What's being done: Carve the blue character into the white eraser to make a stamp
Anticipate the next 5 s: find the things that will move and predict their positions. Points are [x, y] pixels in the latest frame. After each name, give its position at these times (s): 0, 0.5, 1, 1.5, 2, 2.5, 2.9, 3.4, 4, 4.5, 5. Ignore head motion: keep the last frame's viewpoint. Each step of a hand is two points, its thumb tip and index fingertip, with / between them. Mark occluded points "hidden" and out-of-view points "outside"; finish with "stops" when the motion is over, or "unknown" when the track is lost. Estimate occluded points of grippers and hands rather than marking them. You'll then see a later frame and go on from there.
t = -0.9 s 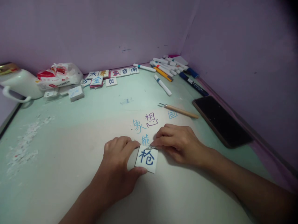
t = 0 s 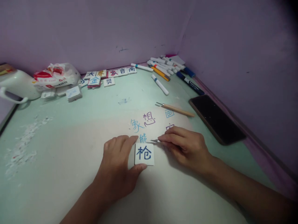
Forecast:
craft knife with silver blade: [159, 142] [156, 145] [157, 147] [156, 147] [156, 147] [154, 144] [155, 143] [156, 145] [158, 146] [160, 150] [160, 151]
right hand: [166, 141]/[159, 140] [163, 143]/[155, 143] [163, 145]/[158, 147] [164, 145]/[157, 147] [163, 145]/[156, 146] [162, 143]/[153, 143] [161, 143]/[154, 143] [162, 143]/[157, 144] [164, 145]/[159, 145] [166, 147]/[161, 149] [168, 149]/[163, 152]

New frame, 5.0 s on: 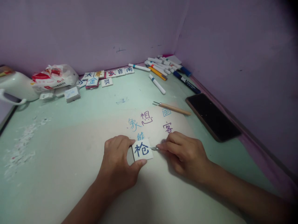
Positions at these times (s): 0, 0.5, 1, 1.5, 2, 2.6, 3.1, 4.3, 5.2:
craft knife with silver blade: [157, 149] [157, 149] [156, 146] [157, 148] [157, 145] [157, 146] [158, 147] [153, 146] [153, 145]
left hand: [140, 157]/[134, 144] [141, 156]/[134, 145] [147, 161]/[137, 142] [145, 157]/[140, 141] [145, 157]/[140, 141] [145, 158]/[140, 141] [144, 158]/[141, 141] [141, 155]/[143, 140] [141, 154]/[142, 140]
right hand: [164, 147]/[160, 150] [164, 148]/[159, 148] [162, 145]/[157, 146] [164, 146]/[159, 148] [165, 145]/[158, 144] [164, 145]/[158, 146] [164, 146]/[158, 147] [165, 142]/[158, 146] [162, 138]/[155, 145]

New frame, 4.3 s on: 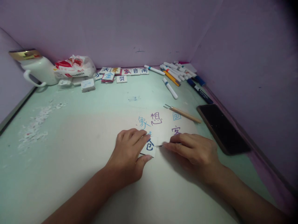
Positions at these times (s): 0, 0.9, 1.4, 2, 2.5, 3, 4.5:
craft knife with silver blade: [161, 146] [160, 145] [168, 145] [163, 144] [163, 148] [169, 139] [166, 134]
right hand: [174, 143]/[166, 146] [171, 140]/[162, 145] [174, 143]/[167, 144] [171, 145]/[163, 144] [170, 149]/[163, 149] [172, 138]/[166, 139] [171, 134]/[166, 137]

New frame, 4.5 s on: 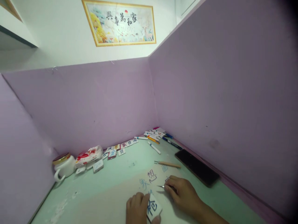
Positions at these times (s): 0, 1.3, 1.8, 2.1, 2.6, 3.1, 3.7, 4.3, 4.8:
craft knife with silver blade: [164, 187] [165, 187] [165, 189] [166, 191] [167, 194] [167, 197] [165, 197] [162, 197] [163, 199]

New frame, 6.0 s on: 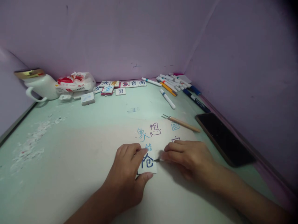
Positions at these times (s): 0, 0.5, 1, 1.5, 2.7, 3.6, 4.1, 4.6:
craft knife with silver blade: [160, 159] [165, 159] [163, 161] [166, 164] [166, 158] [163, 154] [166, 152] [160, 155]
left hand: [146, 170]/[148, 153] [147, 170]/[148, 153] [149, 172]/[151, 154] [148, 172]/[151, 154] [147, 169]/[148, 153] [154, 171]/[144, 152] [147, 168]/[146, 153] [146, 169]/[146, 153]
right hand: [172, 156]/[161, 160] [174, 157]/[165, 159] [178, 158]/[166, 160] [171, 162]/[165, 165] [171, 157]/[165, 158] [167, 154]/[163, 156] [170, 152]/[164, 152] [167, 156]/[159, 155]

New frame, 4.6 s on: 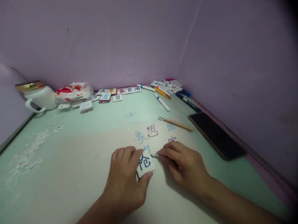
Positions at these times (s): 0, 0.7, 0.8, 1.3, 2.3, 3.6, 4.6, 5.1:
craft knife with silver blade: [158, 156] [161, 162] [161, 162] [161, 163] [157, 162] [157, 162] [161, 159] [163, 165]
right hand: [165, 156]/[157, 155] [167, 161]/[161, 163] [167, 162]/[162, 164] [167, 162]/[162, 164] [170, 160]/[160, 162] [164, 160]/[158, 163] [168, 157]/[161, 159] [169, 161]/[163, 165]

